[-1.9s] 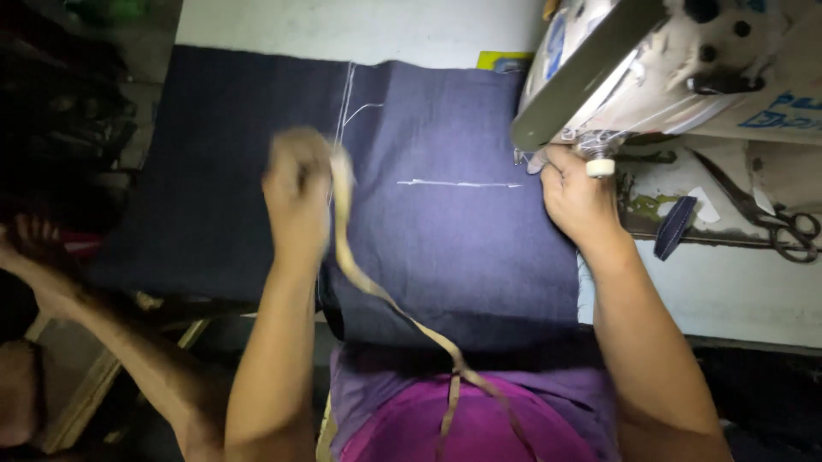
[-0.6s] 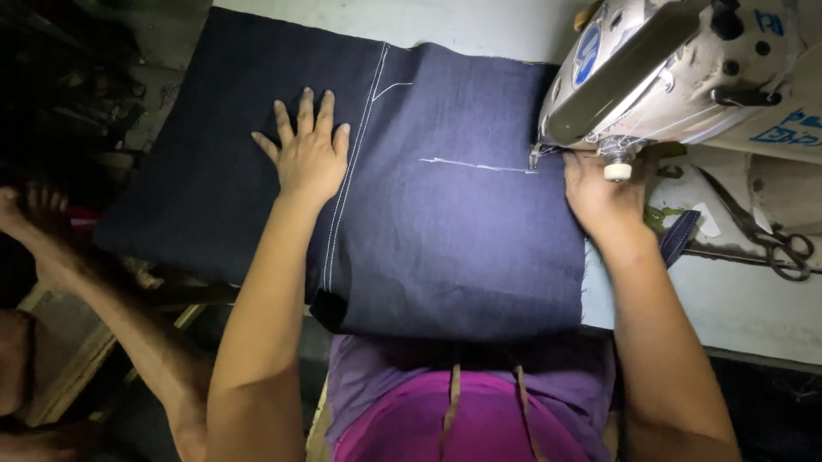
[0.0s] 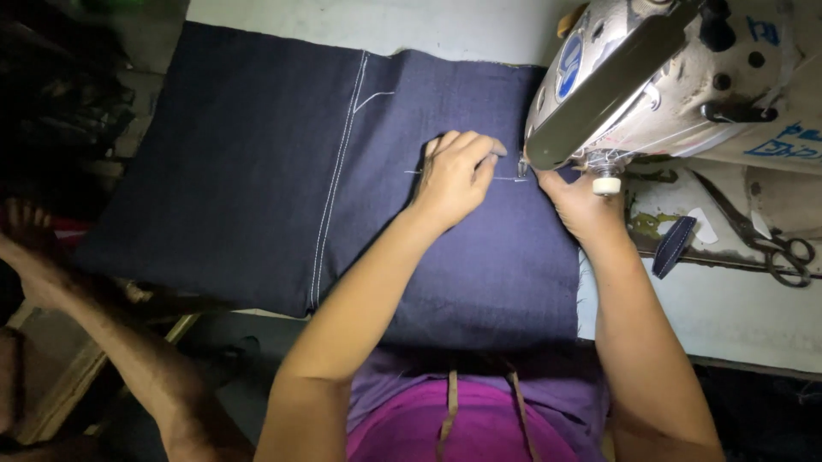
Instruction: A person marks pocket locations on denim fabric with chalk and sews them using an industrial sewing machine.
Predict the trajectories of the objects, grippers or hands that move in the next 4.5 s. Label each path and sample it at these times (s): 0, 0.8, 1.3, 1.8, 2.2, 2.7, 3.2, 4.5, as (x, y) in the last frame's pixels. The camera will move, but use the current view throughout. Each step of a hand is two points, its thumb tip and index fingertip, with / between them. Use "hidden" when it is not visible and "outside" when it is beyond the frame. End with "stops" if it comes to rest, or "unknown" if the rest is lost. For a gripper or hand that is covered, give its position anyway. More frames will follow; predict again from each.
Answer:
large dark denim panel: (347, 186) (348, 183) (348, 183) (348, 183) (346, 182) (356, 182) (361, 171) (361, 171)
left hand: (493, 159)/(500, 154) (519, 170)/(520, 167) (502, 159)/(501, 155) (386, 110)/(398, 94) (249, 178)/(226, 148) (249, 185)/(229, 156) (373, 153)/(382, 137) (481, 246)/(504, 246)
right hand: (518, 159)/(560, 139) (507, 169)/(534, 163) (552, 172)/(567, 189) (564, 181)/(568, 174) (569, 157)/(584, 141) (581, 163)/(604, 141) (401, 410)/(382, 374) outside

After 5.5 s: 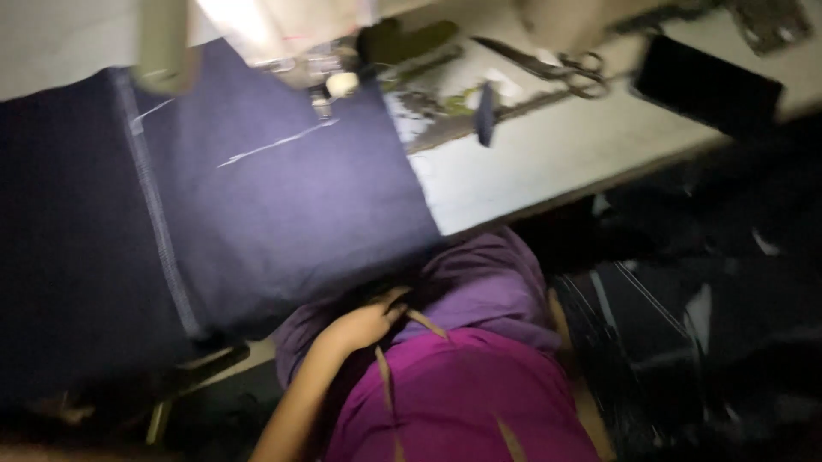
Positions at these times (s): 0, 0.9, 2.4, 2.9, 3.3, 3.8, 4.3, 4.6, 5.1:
denim pocket piece with white stitching: hidden (391, 325) (249, 202) stops
denim pocket piece with white stitching: hidden hidden (782, 338) outside (674, 372) (335, 239) (284, 245) (273, 241) (264, 240)
left hand: (403, 304)/(409, 289) (232, 376)/(245, 381) unknown

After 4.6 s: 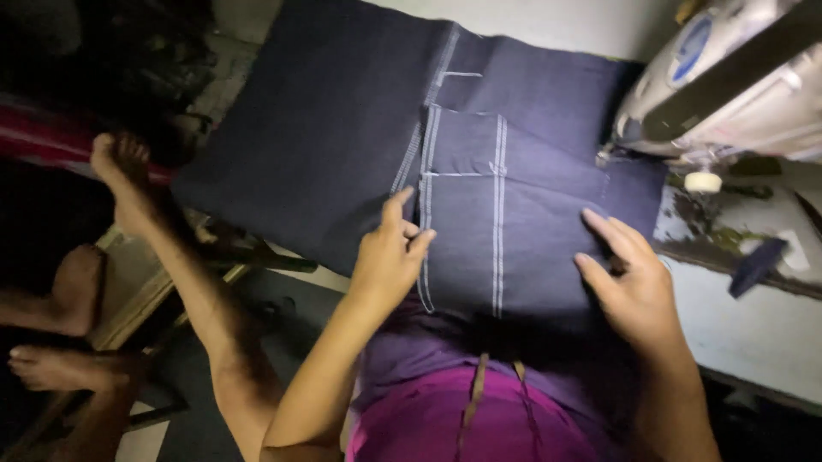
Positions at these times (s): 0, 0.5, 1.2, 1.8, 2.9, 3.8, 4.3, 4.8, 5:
denim pocket piece with white stitching: (503, 148) (503, 148) (505, 144) (522, 156) stops
white tailor's chalk: (792, 250) (792, 250) (792, 250) (792, 250) (792, 250) (792, 250) (792, 250) (795, 258) (730, 251)
left hand: (429, 234)/(409, 190) (425, 229)/(406, 201) (436, 196)/(425, 146) (446, 194)/(436, 150) (579, 228)/(577, 215) (578, 221)/(585, 223) (592, 286)/(611, 238) (581, 283)/(589, 252) (584, 286)/(602, 245)
right hand: (580, 260)/(588, 215) (568, 259)/(579, 210) (604, 198)/(623, 162) (596, 236)/(600, 203) (591, 228)/(599, 202) (706, 247)/(685, 226) outside (785, 259)/(806, 252) (731, 258)/(734, 230)

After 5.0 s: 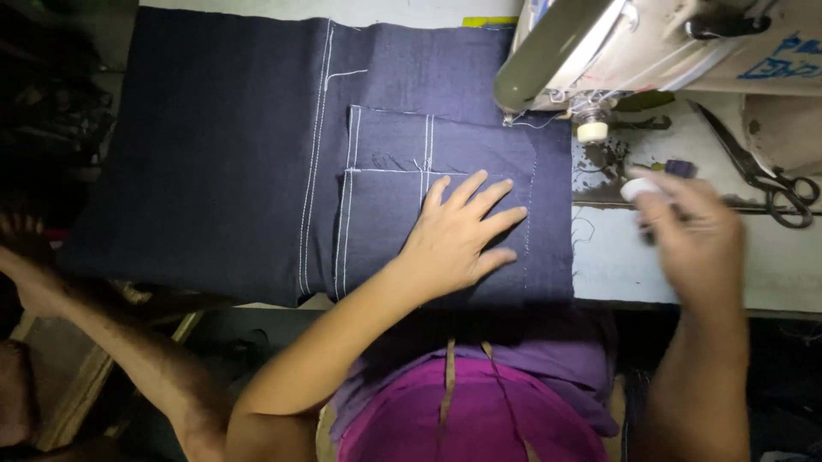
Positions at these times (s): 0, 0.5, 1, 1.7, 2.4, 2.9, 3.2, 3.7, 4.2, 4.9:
denim pocket piece with white stitching: (434, 144) (434, 144) (434, 144) (434, 144) (434, 144) (440, 142) (433, 142) (390, 106) (376, 108) (376, 108)
denim pocket piece with white stitching: (430, 237) (430, 237) (430, 237) (430, 237) (430, 237) (431, 236) (428, 237) (396, 217) (391, 218) (389, 218)
white tailor's chalk: (641, 189) (538, 209) (535, 197) (554, 165) (535, 240) (563, 270) (577, 266) (575, 262) (506, 212) (527, 243)
left hand: (514, 258)/(521, 213) (504, 191)/(507, 186) (503, 191)/(502, 177) (502, 190)/(501, 174) (507, 192)/(505, 172) (441, 148)/(431, 149) (414, 134)/(388, 108) (367, 93)/(334, 96) (474, 254)/(457, 205) (479, 317)/(468, 277)
right hand: (641, 197)/(638, 168) (529, 210)/(529, 201) (526, 197)/(532, 184) (546, 162)/(545, 155) (523, 243)/(526, 230) (552, 270)/(550, 261) (568, 266)/(565, 256) (566, 264)/(562, 252) (498, 215)/(499, 200) (518, 247)/(516, 236)

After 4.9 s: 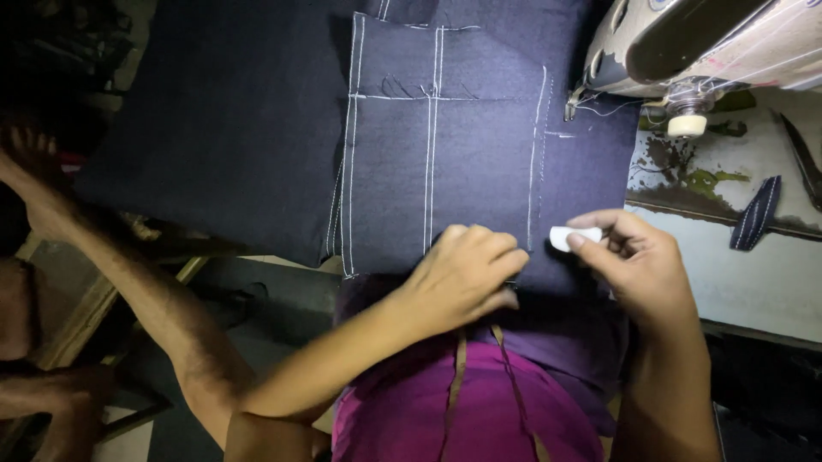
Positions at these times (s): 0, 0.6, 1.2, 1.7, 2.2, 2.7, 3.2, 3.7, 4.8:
denim pocket piece with white stitching: (443, 67) (443, 67) (443, 67) (443, 67) (588, 330) (604, 294) (632, 318) (530, 227) (496, 216)
denim pocket piece with white stitching: (439, 190) (413, 149) (436, 166) (441, 188) (541, 403) (461, 217) (617, 419) outside hidden
white tailor's chalk: (574, 237) (556, 148) (663, 233) outside stops
left hand: (517, 306)/(515, 264) (353, 160)/(349, 156) (359, 167)/(377, 166) (379, 175)/(343, 125) (491, 420)/(542, 388) (411, 154)/(424, 144) (505, 355)/(529, 316) (487, 176)/(464, 134) (430, 183)/(415, 174)
right hand: (571, 240)/(571, 228) (555, 149)/(554, 136) (669, 242)/(666, 224) (797, 267)/(778, 292) (601, 396)/(591, 364) (631, 235)/(653, 198) (749, 433)/(724, 414) outside (548, 333)/(572, 300)

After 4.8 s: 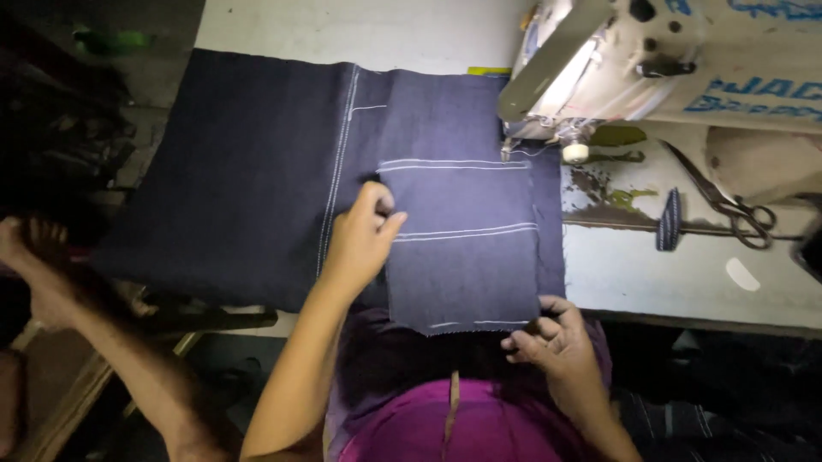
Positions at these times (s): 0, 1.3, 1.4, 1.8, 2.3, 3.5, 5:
large dark denim panel: (340, 186) (340, 186) (347, 182) (353, 174) (348, 171) stops
denim pocket piece with white stitching: (460, 241) (435, 239) (436, 241) (438, 232) (434, 230) stops
left hand: (401, 218)/(389, 212) (366, 203)/(368, 182) (373, 194)/(366, 167) (394, 157)/(394, 128) (390, 154)/(393, 122) (497, 179)/(493, 170) (502, 173)/(499, 152)
right hand: (519, 337)/(537, 307) (510, 282)/(503, 260) (512, 273)/(506, 252) (517, 222)/(517, 195) (526, 203)/(525, 187) (590, 170)/(601, 135) (492, 262)/(494, 253)

